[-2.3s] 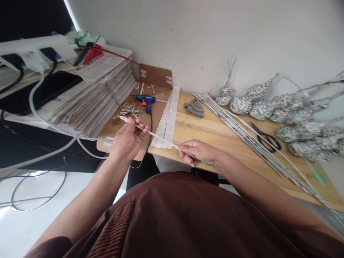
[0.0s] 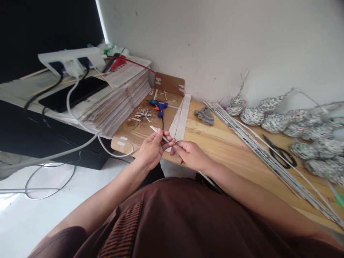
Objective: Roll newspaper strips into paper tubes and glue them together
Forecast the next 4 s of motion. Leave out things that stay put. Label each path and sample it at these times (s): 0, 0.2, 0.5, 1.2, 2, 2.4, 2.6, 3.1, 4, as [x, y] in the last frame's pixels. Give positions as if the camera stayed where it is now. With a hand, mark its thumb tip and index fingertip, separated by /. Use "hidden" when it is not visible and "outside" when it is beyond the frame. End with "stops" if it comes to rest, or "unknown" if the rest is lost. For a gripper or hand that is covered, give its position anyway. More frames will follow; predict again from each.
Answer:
rolled newspaper tube: [184, 155] [184, 155] [188, 157] [184, 154] [182, 150] [185, 154] [185, 151] [187, 154] [193, 156]
left hand: [162, 129]/[168, 134] [162, 129]/[168, 134] [162, 128]/[168, 133] [161, 129]/[165, 134] [152, 122]/[157, 128] [148, 121]/[154, 126] [145, 120]/[151, 125] [144, 120]/[151, 125] [137, 117]/[144, 122]
right hand: [173, 145]/[172, 154] [173, 146]/[175, 153] [173, 145]/[175, 155] [171, 147]/[172, 153] [180, 150]/[181, 161] [190, 152]/[190, 169] [189, 160]/[191, 162] [194, 156]/[193, 173] [201, 159]/[199, 169]

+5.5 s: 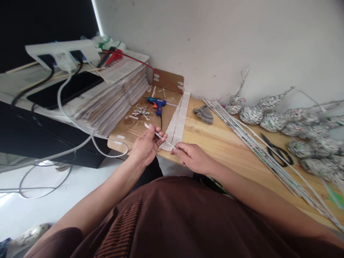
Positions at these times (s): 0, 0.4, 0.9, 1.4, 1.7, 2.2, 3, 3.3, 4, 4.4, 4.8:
rolled newspaper tube: [183, 153] [187, 160] [185, 158] [181, 157] stops
left hand: [151, 124]/[158, 129] [155, 125]/[161, 130] [155, 126]/[162, 131] [157, 128]/[161, 131] [156, 129]/[161, 131] [156, 128]/[159, 131] [159, 132]/[162, 129] stops
right hand: [175, 150]/[175, 156] [170, 144]/[172, 153] [169, 141]/[168, 154] [165, 145]/[167, 152] [165, 145]/[167, 149] [165, 141]/[167, 153] [166, 142]/[166, 152] [165, 141]/[165, 151] [165, 141]/[167, 150] [165, 143]/[167, 151] [166, 141]/[169, 152]

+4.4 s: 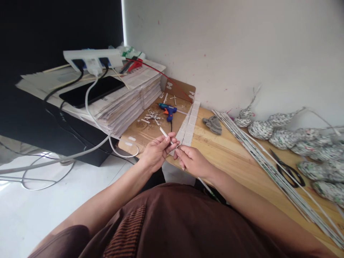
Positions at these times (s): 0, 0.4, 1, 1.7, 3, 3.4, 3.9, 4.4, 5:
rolled newspaper tube: [190, 166] [191, 166] [187, 165] [175, 161] [177, 161] [182, 161] [189, 165] stops
blue hot glue gun: [169, 110] [169, 110] [169, 110] [169, 110] [169, 106] [197, 133] [204, 139] stops
left hand: [170, 138]/[174, 134] [171, 139]/[175, 134] [175, 141]/[176, 141] [157, 134]/[157, 135] [156, 133]/[157, 130] [164, 128]/[166, 127] [173, 130]/[173, 129] [174, 131]/[175, 130] [173, 132]/[174, 131]
right hand: [176, 150]/[177, 158] [178, 148]/[179, 159] [170, 135]/[171, 137] [171, 114]/[174, 117] [171, 105]/[162, 115] [195, 140]/[186, 145] [199, 149]/[193, 150] [199, 151]/[194, 152] [198, 151]/[194, 154]

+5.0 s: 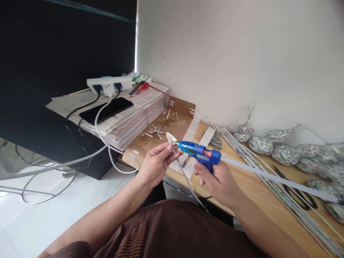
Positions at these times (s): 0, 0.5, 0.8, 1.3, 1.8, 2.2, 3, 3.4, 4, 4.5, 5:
rolled newspaper tube: [188, 181] [187, 180] [187, 180] [187, 181] [184, 181] [183, 180] [183, 180] [182, 180] [182, 180] [181, 180] [173, 182]
blue hot glue gun: [202, 155] [201, 155] [200, 155] [197, 157] [195, 159] [195, 158] [192, 160] [195, 157] [197, 157] [192, 157] [180, 135]
left hand: [174, 147]/[175, 146] [173, 147]/[174, 146] [172, 146]/[174, 146] [171, 146]/[173, 145] [168, 146]/[170, 146] [168, 147]/[169, 146] [167, 147]/[169, 146] [168, 148]/[169, 147] [166, 148]/[168, 146] [165, 147]/[167, 146] [152, 147]/[153, 145]
right hand: [196, 166]/[193, 169] [196, 165]/[194, 170] [195, 165]/[192, 165] [191, 165]/[194, 162] [189, 170]/[192, 167] [188, 168]/[190, 163] [186, 170]/[187, 167] [188, 166]/[188, 164] [190, 169]/[189, 167] [186, 169]/[183, 164] [181, 130]/[177, 141]

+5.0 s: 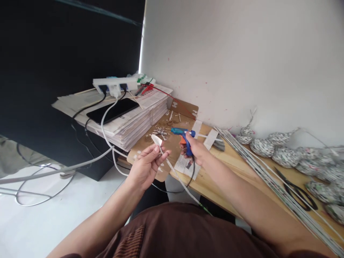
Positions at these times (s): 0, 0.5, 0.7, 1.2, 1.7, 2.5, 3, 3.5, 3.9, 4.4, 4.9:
rolled newspaper tube: [182, 183] [170, 178] [169, 177] [192, 166] [215, 183] [222, 183] [227, 190] [231, 197] [223, 191] [225, 194] [224, 198]
blue hot glue gun: [185, 136] [172, 129] [168, 127] stops
left hand: [159, 148]/[161, 146] [151, 150]/[152, 147] [152, 149]/[152, 147] [175, 147]/[177, 144] [195, 156]/[197, 153] [202, 156]/[201, 155] [203, 158]/[202, 156] [202, 161]/[202, 159] [200, 159]/[201, 159] [198, 162]/[199, 159] [201, 161]/[201, 160]

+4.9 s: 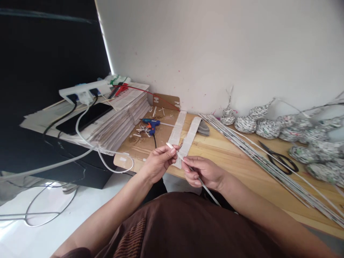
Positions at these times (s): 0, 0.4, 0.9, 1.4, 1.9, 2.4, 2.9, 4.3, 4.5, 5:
rolled newspaper tube: [200, 179] [199, 178] [206, 183] [245, 157] [251, 147] hidden hidden hidden hidden hidden
pale newspaper strip: [189, 138] [189, 138] [189, 138] [189, 138] [189, 138] [189, 138] [188, 145] [156, 125] [152, 120] [156, 128]
left hand: [176, 150]/[178, 149] [176, 150]/[177, 150] [179, 149]/[178, 149] [177, 144]/[177, 142] [181, 163]/[184, 158] [185, 161]/[183, 153] [184, 159]/[183, 148] [154, 121]/[154, 121] [152, 121]/[152, 126] [155, 125]/[154, 131]
right hand: [184, 158]/[186, 171] [185, 159]/[186, 171] [189, 161]/[187, 174] [240, 157]/[236, 160] [231, 134]/[229, 134] [206, 138]/[204, 139] [186, 140]/[191, 144] [190, 137]/[189, 136] [191, 138]/[190, 137] [196, 139]/[189, 139]

